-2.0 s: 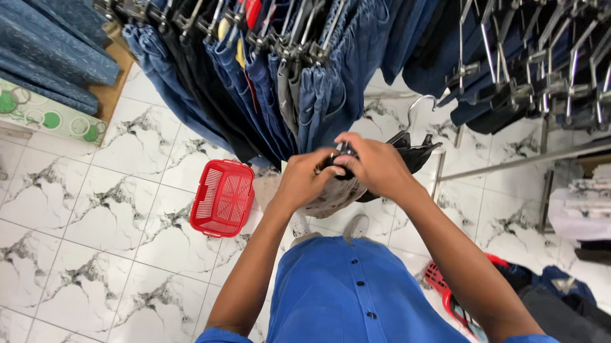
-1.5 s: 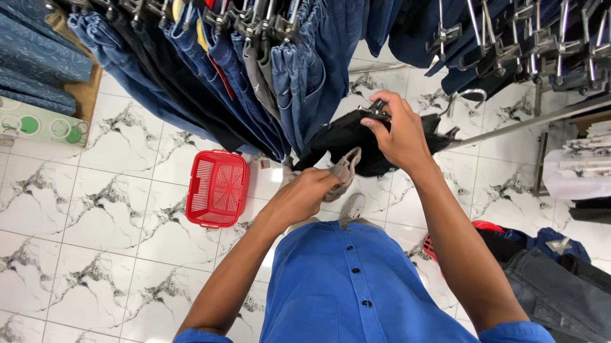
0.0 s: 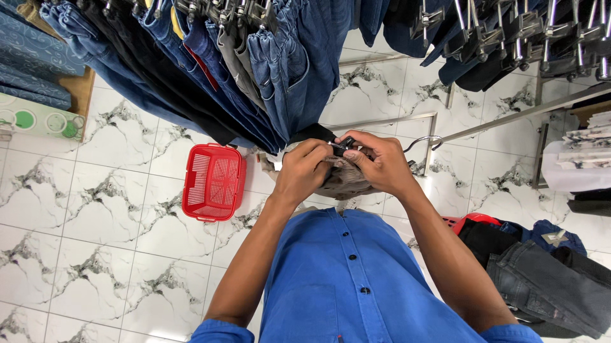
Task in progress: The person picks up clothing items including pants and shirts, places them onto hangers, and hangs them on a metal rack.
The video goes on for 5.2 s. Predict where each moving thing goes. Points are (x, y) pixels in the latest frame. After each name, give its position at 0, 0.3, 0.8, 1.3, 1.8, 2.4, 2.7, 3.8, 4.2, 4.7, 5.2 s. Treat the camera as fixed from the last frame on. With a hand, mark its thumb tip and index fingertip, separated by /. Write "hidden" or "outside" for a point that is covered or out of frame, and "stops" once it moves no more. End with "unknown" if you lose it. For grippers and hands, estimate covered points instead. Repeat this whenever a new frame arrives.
metal clip hanger: (374, 152) (376, 152) (367, 148) (363, 146) (359, 144) (341, 152) (343, 152) (352, 156) (349, 153) (354, 151) (362, 145)
black pants: (317, 135) (316, 135) (322, 134) (323, 136) (325, 139) (306, 131) (306, 131) (327, 136) (330, 146) (326, 141) (344, 142)
beige pants: (344, 180) (345, 180) (331, 174) (330, 172) (329, 178) (330, 180) (326, 180) (332, 183) (333, 181) (335, 177) (344, 178)
left hand: (325, 153)/(335, 154) (330, 157)/(330, 153) (319, 147)/(317, 140) (319, 148)/(317, 138) (318, 152)/(325, 141) (317, 155)/(325, 142) (315, 154)/(326, 137) (317, 155)/(323, 137) (322, 152)/(329, 133) (324, 148)/(327, 128) (328, 154)/(315, 111)
right hand: (346, 153)/(343, 138) (343, 151)/(341, 136) (336, 149)/(336, 135) (338, 144)/(337, 133) (341, 146)/(345, 121) (340, 160)/(333, 135) (330, 158)/(332, 138) (336, 149)/(341, 143) (334, 149)/(340, 137) (343, 151)/(339, 130) (350, 160)/(337, 114)

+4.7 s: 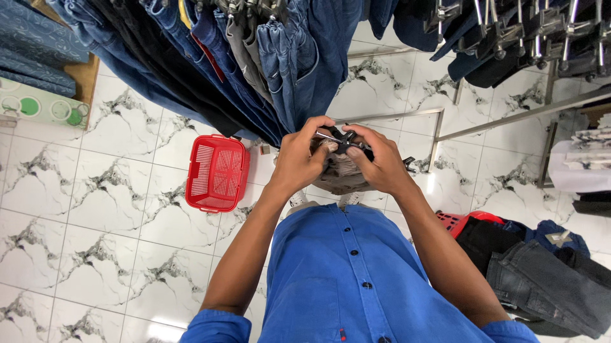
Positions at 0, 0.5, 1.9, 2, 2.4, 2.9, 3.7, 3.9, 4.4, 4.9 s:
metal clip hanger: (361, 148) (368, 142) (379, 139) (377, 140) (378, 149) (392, 183) (385, 166) (387, 166) (389, 155) (397, 151)
black pants: (332, 136) (350, 138) (330, 151) (329, 150) (354, 160) (351, 190) (339, 186) (338, 182) (340, 180) (347, 178)
beige pants: (341, 173) (349, 174) (291, 187) (294, 189) (378, 119) (374, 153) (362, 148) (360, 146) (357, 141) (359, 141)
left hand: (331, 144)/(333, 123) (334, 150)/(322, 105) (370, 170)/(370, 156) (372, 181)/(371, 159) (311, 128)/(313, 117) (332, 173)/(361, 164) (344, 173)/(349, 145) (345, 174)/(348, 146) (334, 166)/(335, 138) (336, 157)/(335, 133)
right hand: (349, 147)/(345, 125) (356, 156)/(345, 109) (371, 136)/(374, 136) (368, 157)/(377, 140) (392, 184)/(381, 135) (418, 215)/(394, 170) (389, 163)/(382, 161) (369, 190)/(377, 161) (374, 163)/(378, 153) (382, 161)/(388, 156)

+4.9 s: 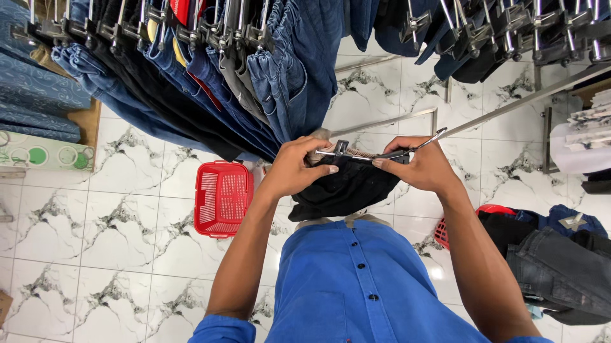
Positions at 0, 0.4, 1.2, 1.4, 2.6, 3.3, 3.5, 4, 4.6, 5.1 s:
metal clip hanger: (393, 155) (397, 158) (386, 132) (393, 147) (375, 150) (373, 153) (376, 154) (380, 151) (387, 130) (416, 122)
black pants: (348, 188) (354, 191) (352, 173) (344, 184) (345, 183) (345, 189) (345, 190) (350, 183) (358, 175) (388, 169)
beige pants: (355, 151) (358, 155) (360, 132) (364, 140) (341, 148) (334, 163) (336, 161) (333, 154) (346, 134) (341, 135)
left hand: (335, 169)/(332, 146) (343, 178)/(341, 153) (340, 161)/(338, 153) (341, 167)/(340, 158) (336, 161)/(340, 151) (338, 164)/(339, 155) (339, 161)/(340, 155) (344, 159)/(345, 155) (350, 155)/(340, 144) (378, 140)/(375, 134)
right hand: (380, 167)/(385, 161) (384, 166)/(387, 159) (374, 162)/(395, 161) (351, 180)/(351, 136) (352, 152)/(357, 140) (353, 158)/(356, 144) (352, 157)/(354, 145) (365, 152)/(356, 132) (359, 154)/(352, 115) (391, 151)/(382, 109)

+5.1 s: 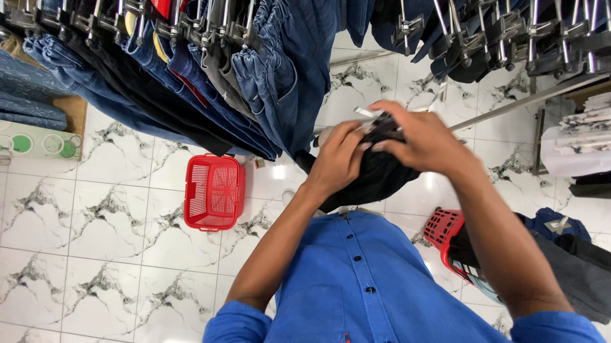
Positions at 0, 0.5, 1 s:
metal clip hanger: (406, 126) (465, 126) (407, 154)
black pants: (376, 173) (413, 156) (367, 186)
beige pants: (329, 136) (349, 121) (346, 162)
left hand: (367, 143)/(365, 136) (409, 136)/(403, 121) (353, 177)/(334, 163)
right hand: (380, 155)/(372, 111) (413, 136)/(413, 104) (373, 166)/(364, 147)

